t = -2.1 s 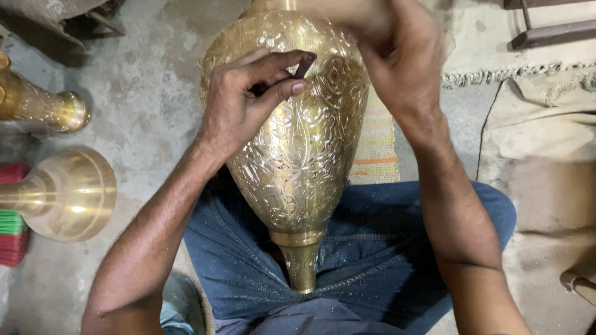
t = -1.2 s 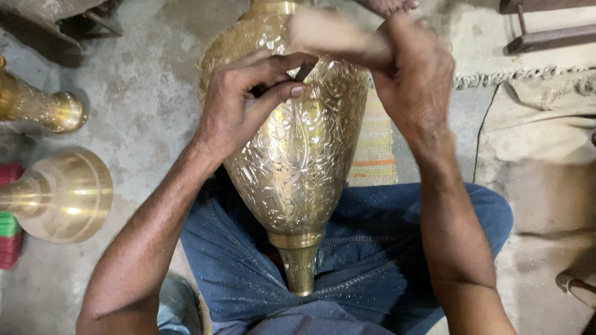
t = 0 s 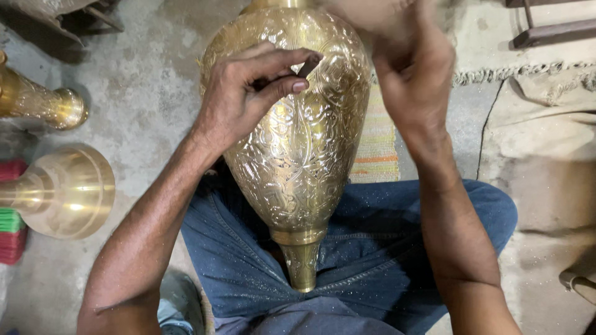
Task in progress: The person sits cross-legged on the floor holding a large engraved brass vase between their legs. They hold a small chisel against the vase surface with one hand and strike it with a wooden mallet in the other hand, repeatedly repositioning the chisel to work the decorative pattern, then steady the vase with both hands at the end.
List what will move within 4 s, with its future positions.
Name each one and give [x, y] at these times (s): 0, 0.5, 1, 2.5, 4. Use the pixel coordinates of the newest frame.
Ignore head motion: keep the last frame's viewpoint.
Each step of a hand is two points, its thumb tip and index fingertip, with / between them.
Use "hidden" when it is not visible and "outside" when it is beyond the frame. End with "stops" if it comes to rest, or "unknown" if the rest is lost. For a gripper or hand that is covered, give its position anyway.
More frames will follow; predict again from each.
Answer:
small dark metal chisel: [306, 68] [287, 50] [288, 56] [298, 61] [304, 63]
wooden block mallet: [377, 19] [370, 21] [358, 32] [384, 26] [394, 29]
left hand: [301, 91]/[307, 62] [276, 61]/[283, 48] [289, 75]/[289, 45] [294, 82]/[295, 51] [298, 84]/[303, 57]
right hand: [389, 31]/outside [391, 45]/outside [370, 55]/[384, 25] [382, 47]/outside [375, 59]/[376, 19]

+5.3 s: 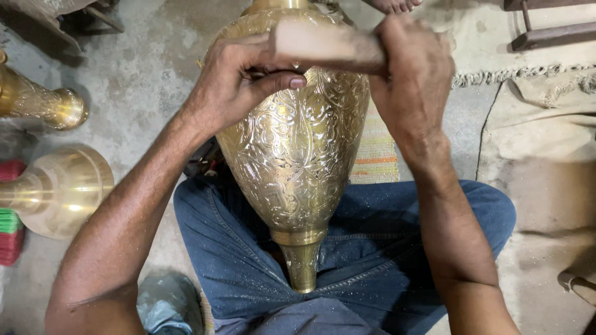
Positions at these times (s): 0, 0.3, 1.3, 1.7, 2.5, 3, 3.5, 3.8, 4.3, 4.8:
small dark metal chisel: [301, 71] [308, 66] [309, 61] [298, 55] [305, 64] [309, 69] [309, 68] [312, 63] stops
wooden block mallet: [343, 48] [353, 35] [403, 32] [387, 24] [357, 33] [448, 28] [357, 44] [375, 21] [373, 22] [397, 26]
left hand: [301, 83]/[303, 62] [299, 85]/[308, 60] [300, 82]/[304, 54] [295, 75]/[295, 43] [305, 85]/[303, 59] [307, 88]/[307, 59] [308, 85]/[303, 65] [306, 84]/[307, 57] [310, 86]/[309, 55] [313, 87]/[313, 59]
right hand: [379, 48]/[385, 41] [384, 40]/[405, 10] [375, 55]/[391, 20] [397, 37]/[420, 3] [382, 58]/[397, 30] [402, 31]/[412, 31] [397, 50]/[401, 45] [399, 46]/[401, 9] [394, 47]/outside [394, 47]/[412, 2]

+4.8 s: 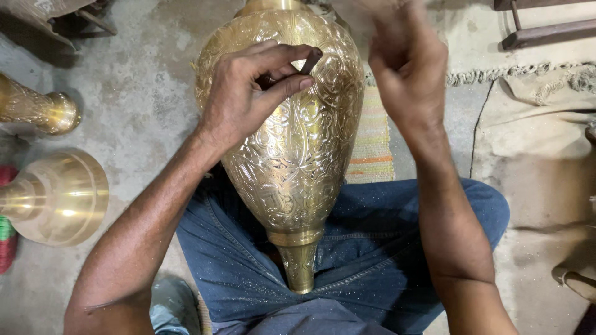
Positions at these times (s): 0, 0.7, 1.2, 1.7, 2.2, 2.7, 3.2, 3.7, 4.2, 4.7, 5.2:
small dark metal chisel: [310, 63] [312, 67] [304, 64] [304, 59] [306, 56] [307, 56] [309, 56] [311, 56] [314, 55] [305, 58] [298, 57]
wooden block mallet: [389, 26] [347, 32] [355, 28] [437, 29] [383, 19] [383, 22] [395, 23] [404, 25] [407, 26] [354, 36] [356, 27]
left hand: [307, 88]/[307, 60] [309, 91]/[311, 61] [298, 84]/[291, 70] [300, 80]/[300, 52] [301, 79]/[301, 49] [303, 78]/[301, 57] [304, 77]/[306, 49] [304, 79]/[308, 50] [305, 78]/[309, 49] [303, 75]/[300, 60] [297, 75]/[294, 45]
right hand: [387, 47]/[403, 3] [377, 40]/[386, 25] [373, 47]/[391, 24] [389, 33]/[401, 29] [384, 46]/outside [386, 51]/[408, 3] [387, 40]/outside [377, 41]/[392, 7] [373, 40]/[389, 13] [394, 43]/[400, 36] [385, 45]/[396, 12]

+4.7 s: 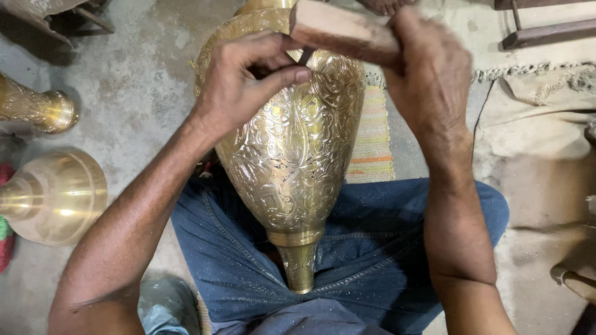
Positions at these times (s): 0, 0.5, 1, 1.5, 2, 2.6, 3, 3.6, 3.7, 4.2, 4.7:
small dark metal chisel: [304, 58] [298, 56] [297, 56] [297, 55] [294, 50] [297, 53] [299, 46] [302, 48] [300, 54] [304, 52] [307, 53]
wooden block mallet: [354, 35] [356, 26] [358, 36] [359, 37] [360, 24] [357, 35] [408, 26] [394, 25] [344, 38] [352, 29] [392, 28]
left hand: [302, 75]/[299, 59] [297, 75]/[293, 45] [296, 69]/[294, 43] [296, 67]/[293, 43] [295, 68]/[291, 42] [296, 69]/[292, 44] [297, 70]/[295, 42] [301, 72]/[298, 40] [297, 72]/[287, 64] [299, 73]/[302, 48] [302, 75]/[304, 47]
right hand: [394, 43]/[400, 35] [385, 44]/[396, 12] [395, 39]/[408, 34] [392, 42]/[407, 30] [383, 49]/[391, 6] [390, 46]/[405, 31] [386, 55]/[393, 36] [376, 51]/[394, 8] [377, 54]/[384, 37] [378, 47]/[391, 28] [378, 44]/[401, 2]

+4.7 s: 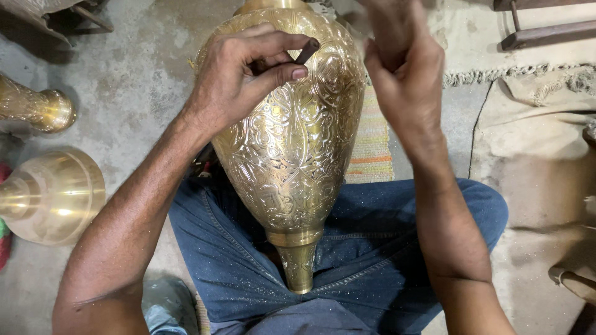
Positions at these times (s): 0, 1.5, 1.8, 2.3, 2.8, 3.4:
large engraved brass vase: [284, 129] [284, 129] [287, 126] [296, 130] [300, 133] [291, 131]
small dark metal chisel: [306, 53] [313, 59] [183, 107] [210, 130] [212, 100] [279, 26]
wooden block mallet: [391, 28] [364, 41] [412, 29] [391, 36] [390, 41] outside
left hand: [301, 75]/[304, 47] [308, 80]/[308, 66] [187, 98]/[191, 89] [215, 126]/[219, 121] [233, 101]/[220, 88] [292, 38]/[271, 19]
right hand: [378, 44]/[401, 2] [386, 60]/[399, 42] [379, 23]/[380, 24] [372, 32]/[374, 37] [370, 44]/[376, 40] outside

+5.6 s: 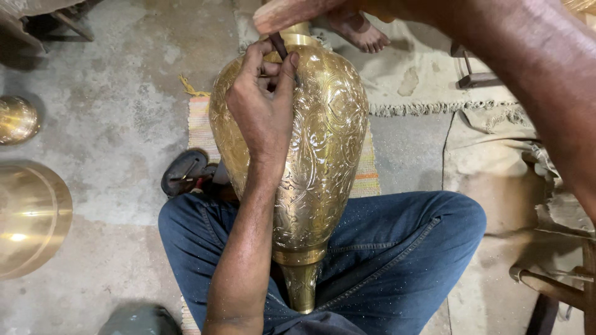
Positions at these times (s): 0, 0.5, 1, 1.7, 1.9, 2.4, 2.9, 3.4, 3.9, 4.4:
small dark metal chisel: [279, 47] [280, 45] [281, 57] [287, 109] [288, 110] [287, 107] [282, 105] [284, 105] [287, 105] [290, 104]
wooden block mallet: hidden hidden [315, 11] [315, 45] [316, 48] [331, 32] [346, 17] [348, 21] [339, 31] [315, 43]
left hand: [291, 58]/[278, 46] [292, 58]/[280, 44] [291, 72]/[280, 57] [298, 115]/[284, 100] [301, 120]/[285, 104] [297, 117]/[282, 101] [292, 116]/[277, 99] [293, 117]/[280, 100] [296, 119]/[283, 103] [298, 119]/[285, 100]

